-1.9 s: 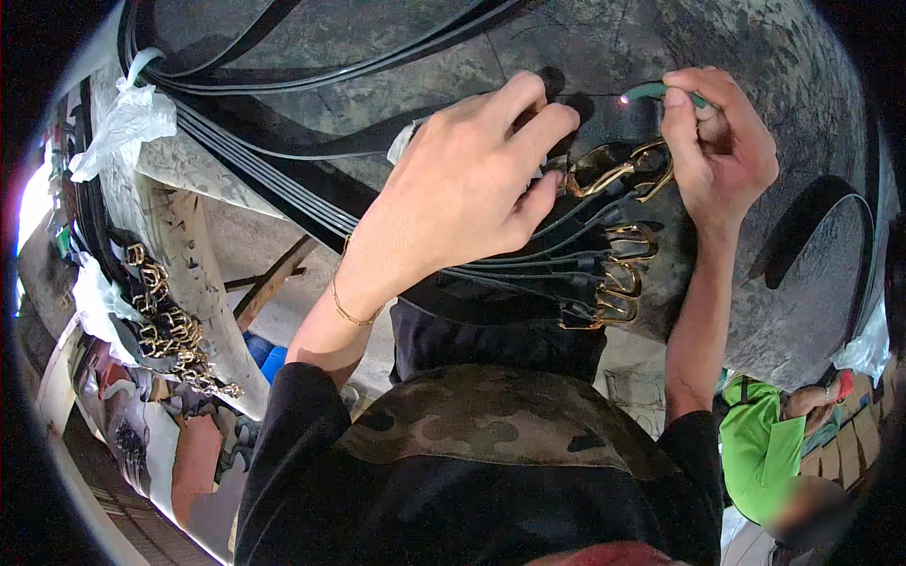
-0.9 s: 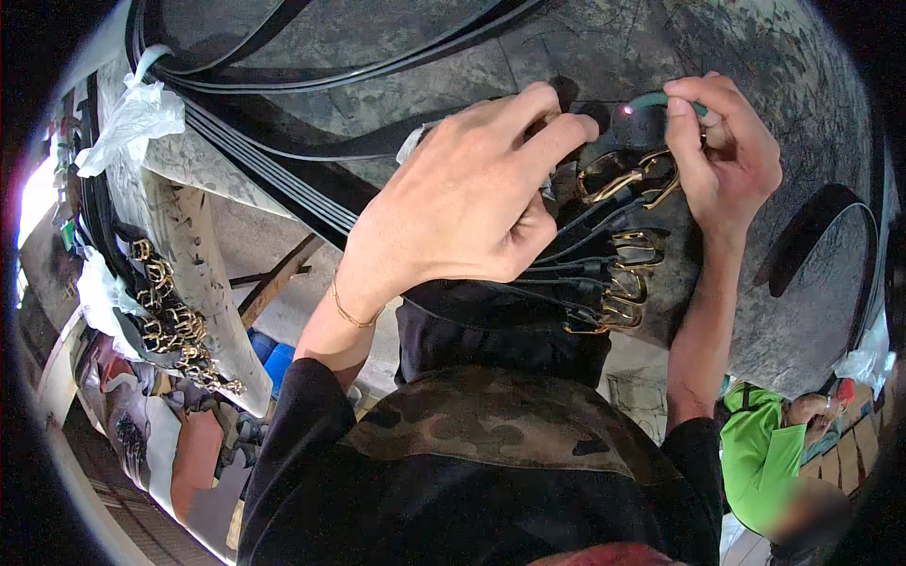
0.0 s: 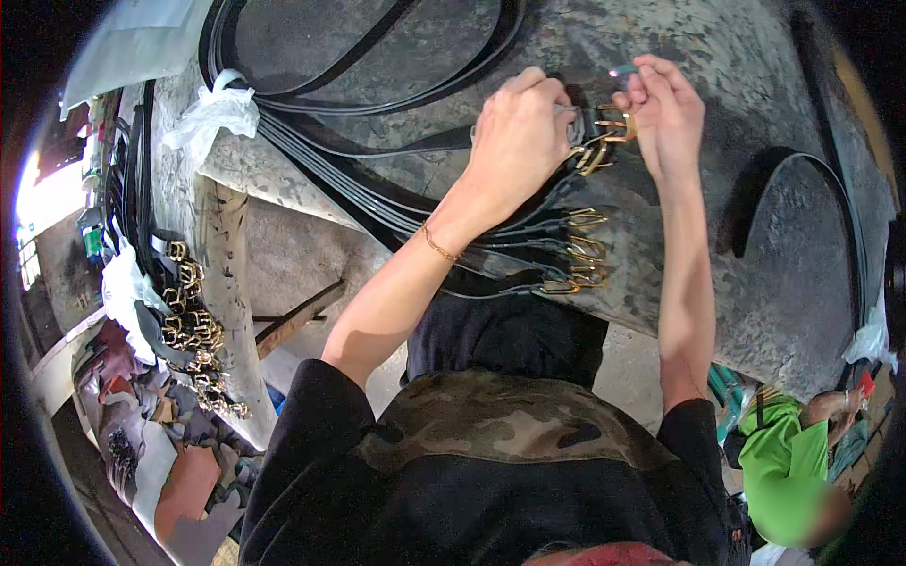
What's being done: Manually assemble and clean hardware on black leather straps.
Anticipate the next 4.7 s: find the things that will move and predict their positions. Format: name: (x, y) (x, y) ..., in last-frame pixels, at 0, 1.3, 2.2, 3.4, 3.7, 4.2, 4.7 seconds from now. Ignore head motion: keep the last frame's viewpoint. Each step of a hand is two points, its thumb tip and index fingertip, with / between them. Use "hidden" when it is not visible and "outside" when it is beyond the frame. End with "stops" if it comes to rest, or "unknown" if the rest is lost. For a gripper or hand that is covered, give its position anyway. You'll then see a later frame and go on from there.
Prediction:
green stick with glowing tip: (628, 69) (642, 47) (657, 55) (643, 38) (620, 48) (587, 93) (585, 94)
small gray cloth: (573, 130) hidden hidden (548, 94) (552, 128) (544, 129) (542, 124)
black belt with gold buckle: (597, 123) (594, 118) (595, 116) (598, 86) (598, 88) (576, 104) (574, 102)
left hand: (563, 115)/(559, 107) (532, 140)/(556, 111) (537, 126)/(545, 105) (576, 105)/(575, 72) (561, 103)/(566, 91) (550, 98)/(549, 90) (551, 97)/(549, 89)
right hand: (643, 71)/(632, 61) (645, 62)/(647, 45) (665, 73)/(663, 57) (655, 53)/(647, 37) (635, 57)/(631, 43) (598, 87)/(602, 88) (598, 89)/(605, 89)

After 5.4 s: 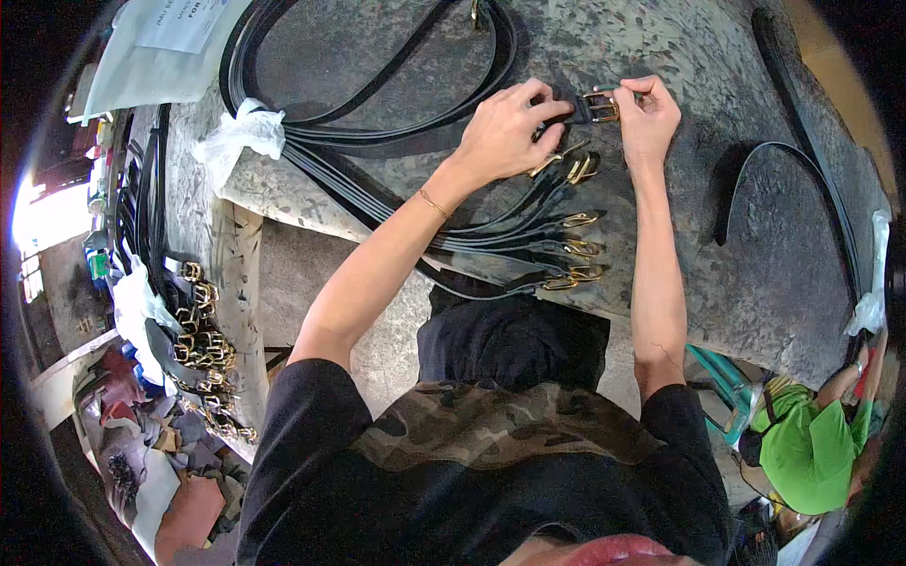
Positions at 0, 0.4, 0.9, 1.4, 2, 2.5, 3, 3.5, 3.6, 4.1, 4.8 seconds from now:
green stick with glowing tip: (612, 89) (607, 88) (593, 94) (587, 95) (598, 104) (591, 107) (596, 102) (591, 106) (591, 105) (603, 91) (571, 92)
small gray cloth: (542, 139) (567, 138) (569, 140) (570, 136) (564, 131) (564, 131) (562, 139) (559, 140) (559, 140) (560, 144) (542, 141)
left hand: (561, 129)/(567, 106) (576, 98)/(575, 92) (564, 89)/(563, 86) (564, 87)/(562, 86) (567, 128)/(558, 95) (566, 122)/(558, 97) (556, 111)/(555, 95) (559, 114)/(555, 97) (559, 114)/(555, 97) (561, 112)/(563, 103) (541, 99)/(537, 94)
right hand: (616, 85)/(622, 87) (619, 81)/(623, 83) (598, 90)/(605, 90) (594, 94)/(603, 90) (608, 98)/(614, 99) (600, 104)/(610, 105) (604, 100)/(610, 98) (602, 103)/(608, 104) (602, 103)/(608, 103) (614, 88)/(618, 87) (582, 92)/(585, 88)

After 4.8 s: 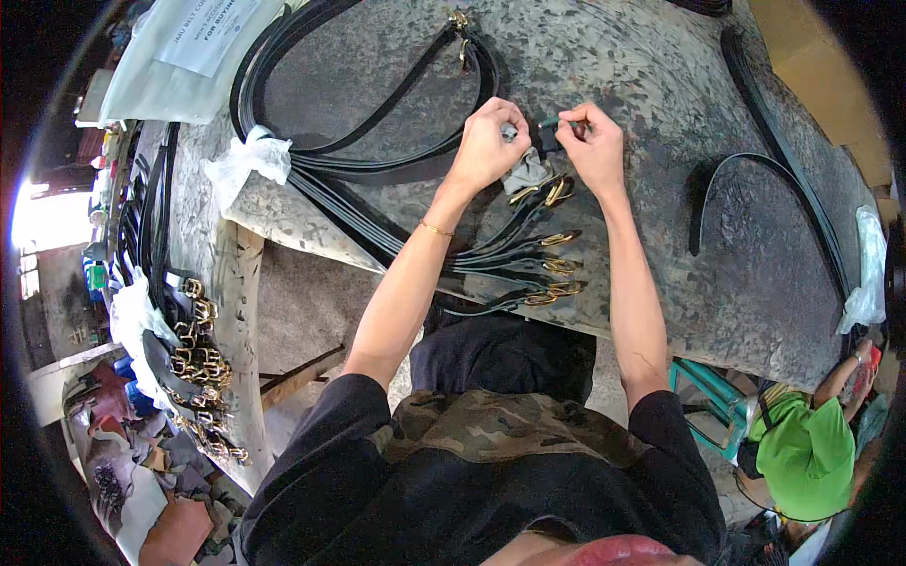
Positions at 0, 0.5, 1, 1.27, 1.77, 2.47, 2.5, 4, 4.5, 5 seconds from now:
green stick with glowing tip: (551, 123) (547, 129) (563, 114) (570, 104) (585, 94) (602, 90) (605, 93) (717, 258) (710, 346) hidden
small gray cloth: (525, 170) (525, 167) (525, 158) (534, 171) (540, 133) (564, 126) (564, 126) (554, 118) (497, 194) (311, 552)
black belt with gold buckle: (551, 140) (549, 140) (564, 139) (566, 144) (574, 138) (603, 123) (606, 125) (570, 195) stops
left hand: (523, 131)/(520, 127) (523, 130)/(519, 125) (533, 155)/(525, 141) (521, 181)/(517, 169) (537, 147)/(537, 129) (569, 143)/(565, 111) (568, 147)/(566, 115) (556, 119)/(541, 108) (502, 187)/(499, 180) outside
right hand: (560, 123)/(563, 119) (558, 131)/(565, 126) (572, 112)/(571, 110) (582, 103)/(579, 99) (595, 99)/(593, 93) (612, 98)/(613, 93) (608, 101)/(611, 96) (712, 274)/(715, 264) (704, 355)/(713, 348) (699, 357)/(701, 355)

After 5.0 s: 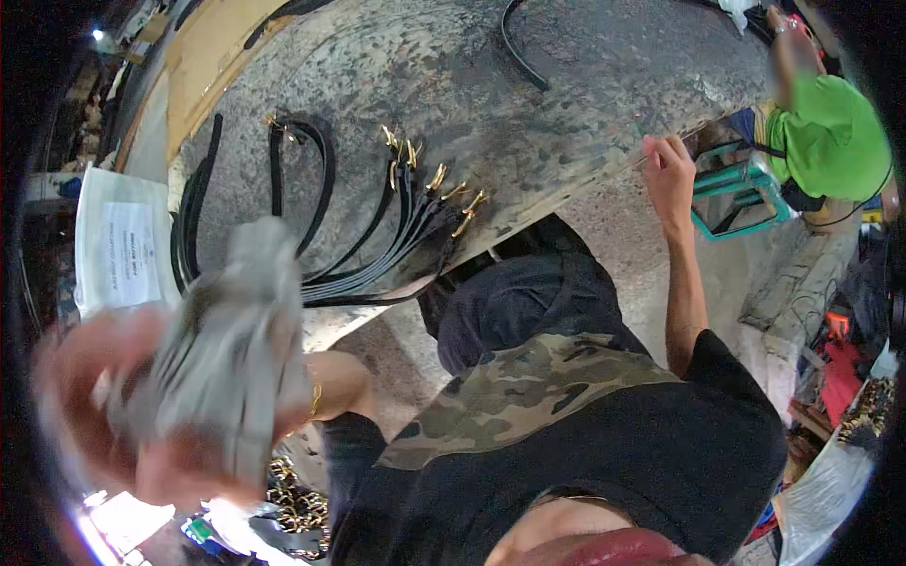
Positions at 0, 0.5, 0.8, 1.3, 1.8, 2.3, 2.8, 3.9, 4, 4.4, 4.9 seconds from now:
green stick with glowing tip: hidden hidden hidden (626, 158) (650, 151) (541, 103) (562, 101) (377, 58) (380, 56) (390, 64) (392, 76)
small gray cloth: (226, 361) (57, 343) hidden outside (262, 478) (374, 150) (396, 138) (382, 122) stops
black belt with gold buckle: hidden hidden hidden hidden hidden (305, 127) (399, 74) (396, 81) stops
right hand: (646, 152)/(647, 149) (637, 166)/(636, 166) (631, 163)/(630, 165) (635, 164)/(636, 160) (650, 158)/(650, 151) (558, 113)/(557, 107) (570, 114)/(570, 108) (388, 54)/(386, 56) (390, 54)/(387, 55) (400, 55)/(395, 56) (396, 69)/(396, 66)

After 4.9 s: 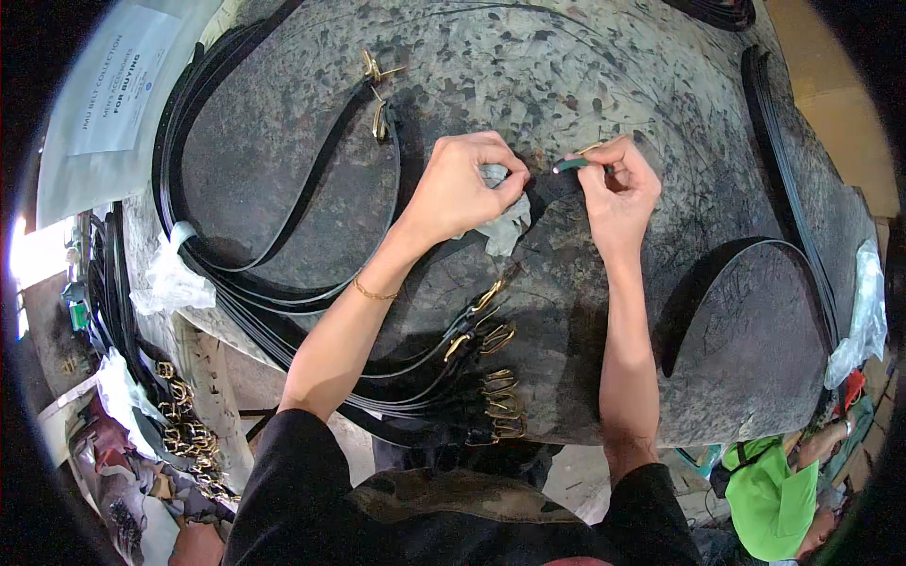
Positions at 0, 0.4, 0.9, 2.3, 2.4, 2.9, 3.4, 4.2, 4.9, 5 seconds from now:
green stick with glowing tip: (571, 164) (566, 169) (605, 141) (615, 157) (619, 156) (599, 166) (591, 171) (600, 167) (572, 180) (570, 181)
small gray cloth: (505, 219) (506, 218) (516, 230) (516, 234) (516, 234) (512, 233) (513, 227) stops
left hand: (516, 178)/(518, 169) (517, 177)/(518, 170) (532, 198)/(548, 178) (534, 195)/(560, 157) (534, 196)/(564, 161) (532, 190)/(545, 180) (522, 177)/(528, 171) (535, 177)/(543, 166) (533, 177)/(535, 170) (532, 178)/(534, 170)
right hand: (583, 160)/(589, 161) (577, 164)/(582, 167) (618, 146)/(620, 145) (633, 154)/(635, 156) (639, 154)/(640, 155) (614, 159)/(617, 161) (603, 162)/(609, 166) (612, 159)/(618, 164) (584, 173)/(590, 173) (582, 175)/(589, 175)

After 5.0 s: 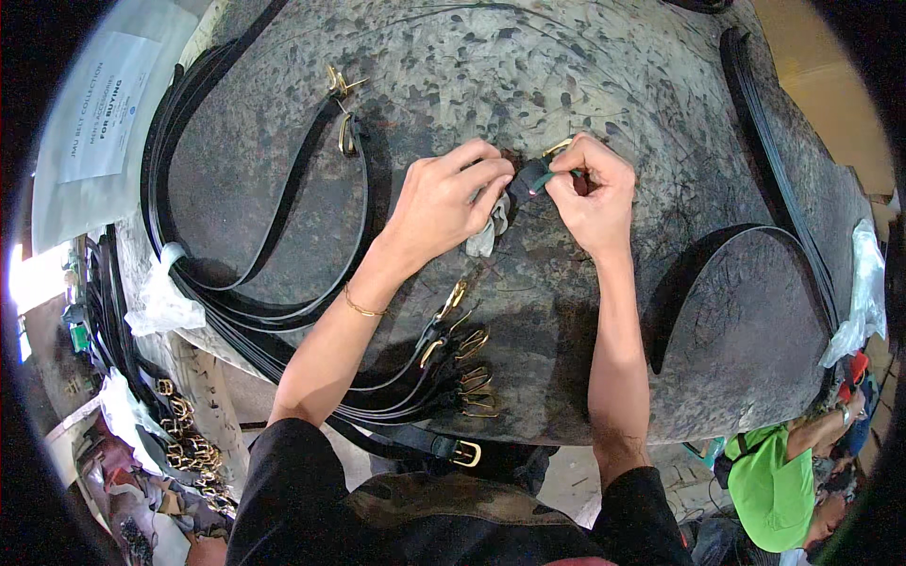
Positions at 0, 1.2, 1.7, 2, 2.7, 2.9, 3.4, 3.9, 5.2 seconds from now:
green stick with glowing tip: (544, 181) (623, 139) (579, 167) (576, 167) (578, 166) (574, 167) (568, 170) stops
small gray cloth: (488, 228) (475, 267) (495, 251) (495, 249) (501, 245) (502, 244) (506, 235) stops
left hand: (503, 180)/(505, 172) (512, 211)/(563, 180) (512, 202)/(538, 167) (512, 195)/(528, 177) (510, 188)/(513, 177) stops
right hand: (556, 173)/(562, 173) (645, 141)/(644, 139) (593, 158)/(598, 160) (591, 158)/(593, 159) (593, 157)/(596, 158) (590, 159)/(594, 160) (585, 163)/(586, 162) stops

